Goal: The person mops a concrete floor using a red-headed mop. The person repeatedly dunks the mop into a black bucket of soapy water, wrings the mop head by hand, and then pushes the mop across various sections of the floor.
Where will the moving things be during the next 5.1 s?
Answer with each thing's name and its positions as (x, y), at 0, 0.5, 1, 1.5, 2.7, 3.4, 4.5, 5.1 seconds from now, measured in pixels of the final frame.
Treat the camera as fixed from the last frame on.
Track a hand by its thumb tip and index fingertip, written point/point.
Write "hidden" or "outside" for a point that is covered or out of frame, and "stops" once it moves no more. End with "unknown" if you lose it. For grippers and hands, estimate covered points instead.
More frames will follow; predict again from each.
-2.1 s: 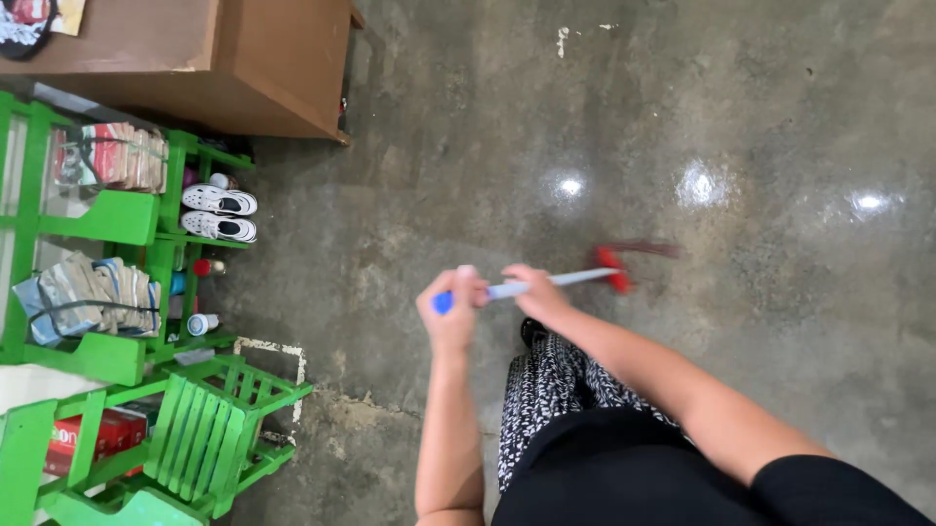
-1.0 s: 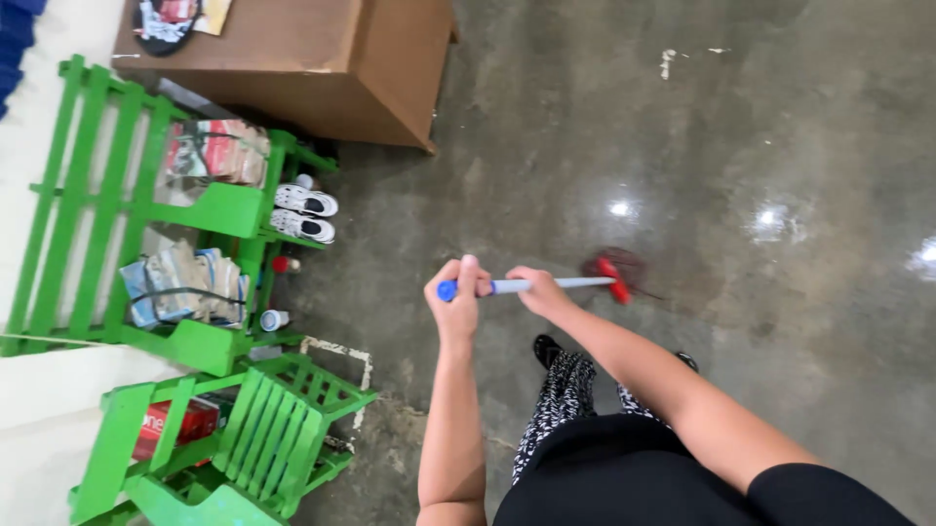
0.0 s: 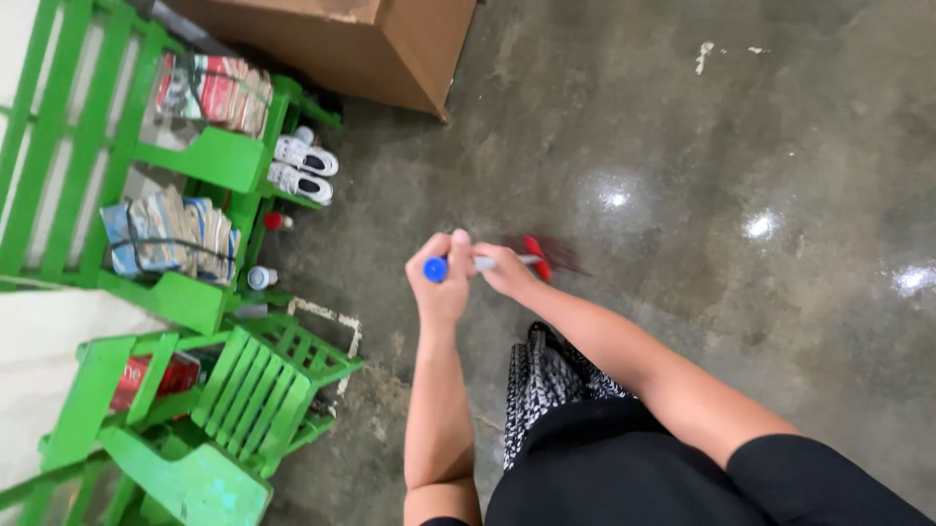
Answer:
red-headed string mop: (521, 260) (652, 282) (456, 229) (525, 243) (485, 217) (287, 185) (281, 204) (276, 215)
left hand: (459, 235)/(465, 259) (559, 234)/(565, 244) (366, 200)/(376, 223) (442, 192)/(447, 211) (394, 163)/(401, 184) (193, 135)/(201, 162) (152, 175)/(163, 190) (154, 185)/(160, 196)
right hand: (480, 265)/(466, 257) (601, 270)/(600, 258) (433, 237)/(428, 231) (505, 244)/(507, 233) (475, 226)/(481, 221) (320, 206)/(322, 204) (300, 224)/(298, 215) (303, 231)/(304, 228)

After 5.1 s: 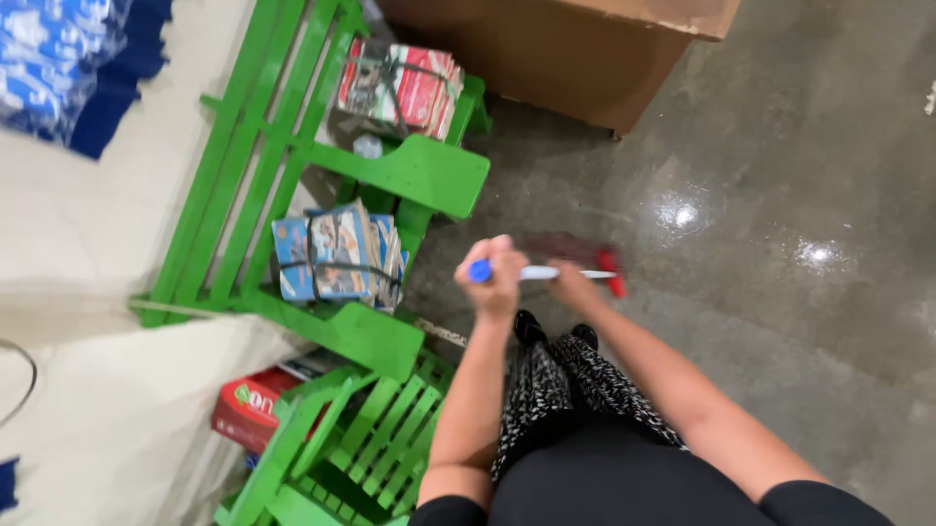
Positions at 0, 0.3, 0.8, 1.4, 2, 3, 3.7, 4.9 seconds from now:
red-headed string mop: (582, 273) (639, 289) (394, 264) (522, 277) (623, 311) (746, 333) (678, 325) (912, 406)
left hand: (502, 245)/(508, 260) (554, 261)/(555, 286) (331, 247)/(338, 273) (427, 263)/(426, 284) (542, 280)/(545, 289) (678, 290)/(682, 298) (619, 292)/(622, 313) (860, 355)/(859, 366)
right hand: (549, 278)/(547, 273) (602, 283)/(604, 273) (404, 272)/(402, 268) (505, 280)/(508, 273) (592, 302)/(592, 290) (691, 322)/(698, 304) (613, 313)/(619, 309) (809, 366)/(820, 370)

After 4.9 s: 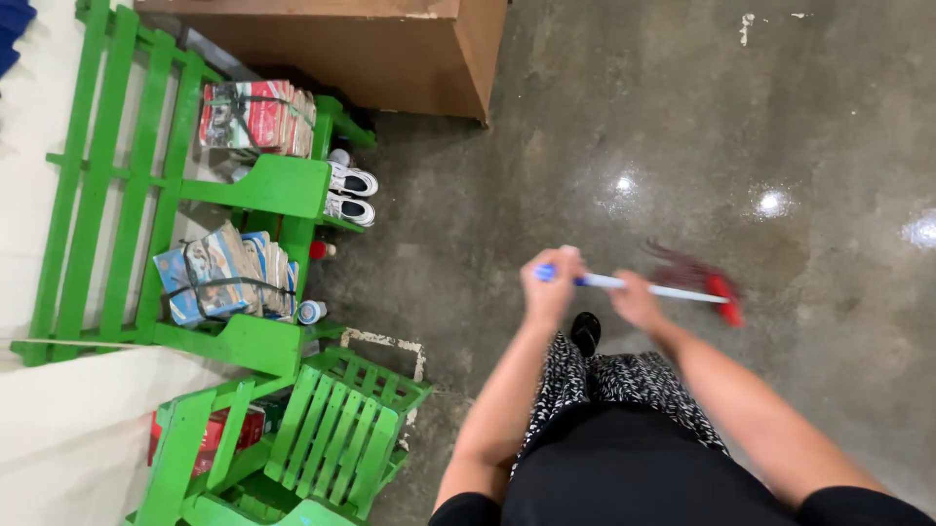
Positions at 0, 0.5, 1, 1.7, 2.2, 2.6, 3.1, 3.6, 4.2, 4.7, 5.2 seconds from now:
red-headed string mop: (655, 291) (537, 285) (754, 300) (758, 307) (823, 327) (764, 317) outside outside outside outside outside
left hand: (571, 252)/(578, 262) (439, 279)/(452, 293) (700, 273)/(701, 284) (690, 281)/(693, 297) (740, 304)/(742, 315) (711, 302)/(713, 316) outside outside outside outside outside
right hand: (603, 282)/(614, 283) (498, 292)/(503, 290) (696, 289)/(701, 290) (674, 310)/(681, 309) (741, 319)/(739, 318) (673, 317)/(682, 315) (889, 337)/(876, 333) (905, 341)/(905, 348) (844, 340)/(844, 341) outside (907, 346)/(895, 340)

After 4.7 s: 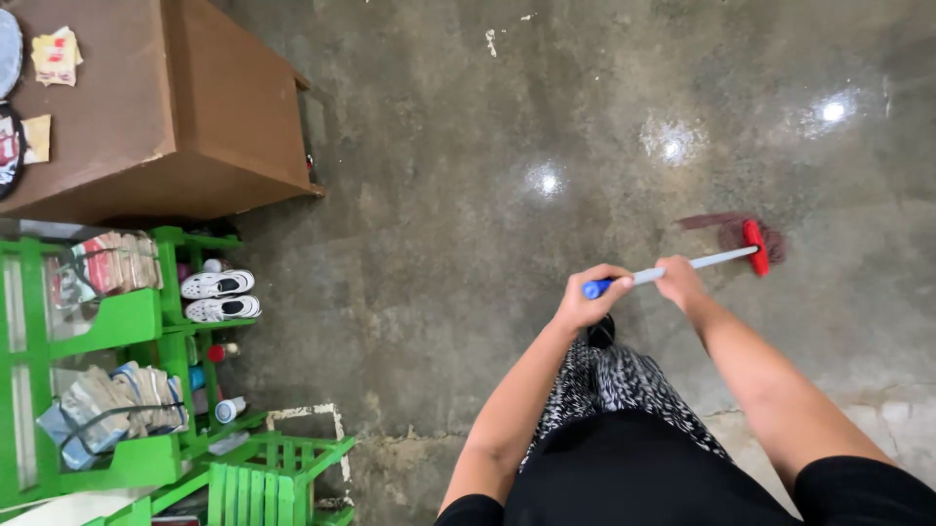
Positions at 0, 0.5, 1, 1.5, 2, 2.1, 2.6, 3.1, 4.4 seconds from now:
red-headed string mop: (695, 263) (607, 270) (812, 234) (777, 233) (826, 233) (780, 231) (869, 234) (759, 247) outside
left hand: (620, 280)/(621, 279) (513, 283)/(522, 295) (727, 233)/(736, 258) (695, 224)/(711, 241) (740, 222)/(753, 243) (718, 228)/(734, 256) (766, 235)/(776, 243) (703, 262)/(714, 283) outside
right hand: (638, 270)/(646, 274) (559, 289)/(555, 286) (745, 247)/(738, 235) (703, 256)/(692, 237) (736, 248)/(728, 238) (692, 255)/(686, 246) (801, 248)/(797, 228) (678, 271)/(674, 261) outside/(929, 237)

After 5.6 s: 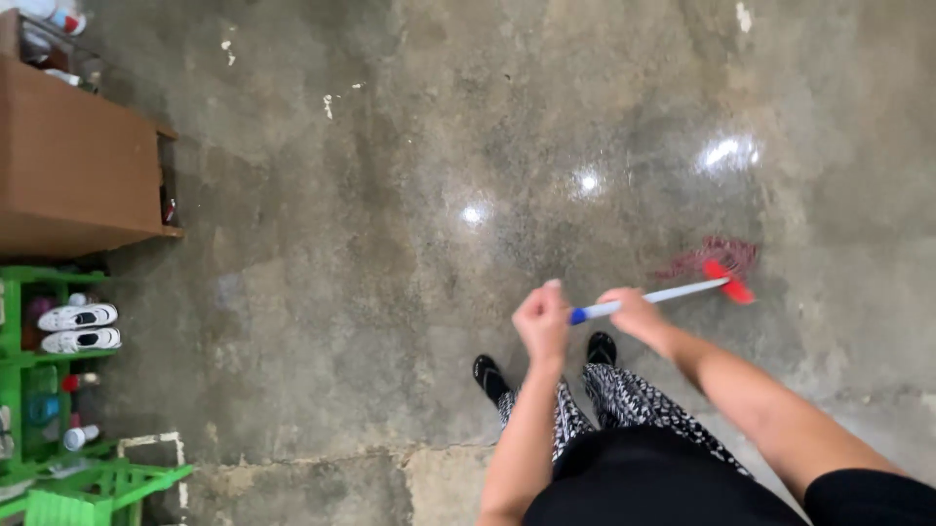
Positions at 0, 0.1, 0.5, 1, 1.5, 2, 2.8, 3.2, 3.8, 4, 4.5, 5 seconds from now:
red-headed string mop: (649, 298) (609, 297) (602, 298) (619, 295) (703, 277) (769, 267) (802, 276) (746, 296) outside (882, 256) outside (919, 242)
left hand: (552, 283)/(562, 306) (507, 287)/(519, 313) (505, 299)/(516, 316) (526, 297)/(531, 320) (610, 262)/(618, 283) (710, 258)/(708, 286) (699, 268)/(707, 283) (634, 289)/(651, 315) (895, 224)/(890, 252) (813, 258)/(836, 286) outside (926, 231)/(919, 266)
right hand: (613, 311)/(598, 303) (570, 311)/(553, 303) (559, 317)/(552, 314) (573, 307)/(563, 299) (642, 295)/(638, 277) (692, 291)/(691, 282) (735, 291)/(730, 266) (675, 319)/(660, 287) (877, 270)/(873, 249) (778, 298)/(782, 294) (935, 256)/outside (794, 278)/(797, 271)

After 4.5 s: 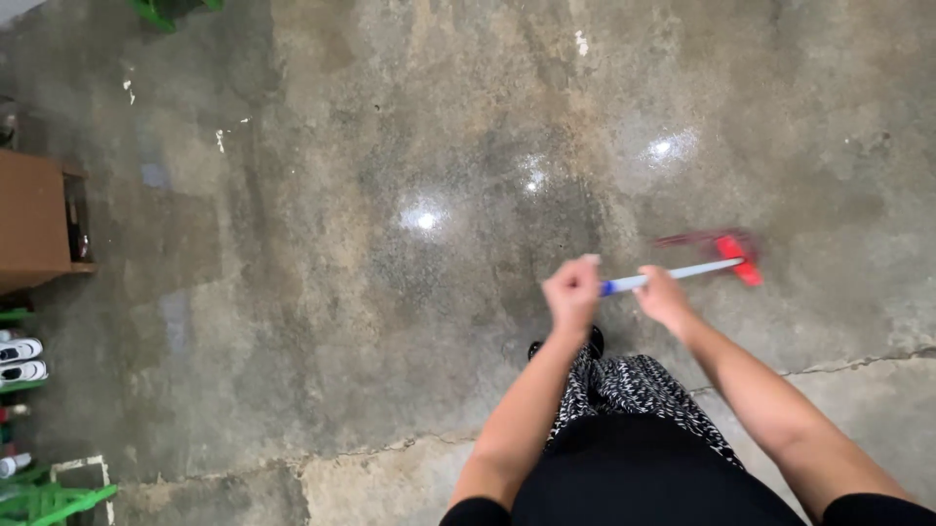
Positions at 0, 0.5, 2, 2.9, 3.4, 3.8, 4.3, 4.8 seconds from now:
red-headed string mop: (674, 273) (547, 288) (848, 263) (886, 240) (930, 229) outside outside outside
left hand: (589, 259)/(590, 278) (460, 301)/(463, 327) (760, 245)/(754, 270) (836, 206)/(832, 239) (914, 213)/(899, 237) (875, 240)/(875, 244) (919, 242)/(911, 250) outside
right hand: (632, 283)/(639, 266) (508, 311)/(510, 305) (768, 272)/(768, 270) (784, 256)/(780, 247) (805, 264)/(802, 257) (869, 266)/(870, 266) (817, 274)/(810, 267) outside

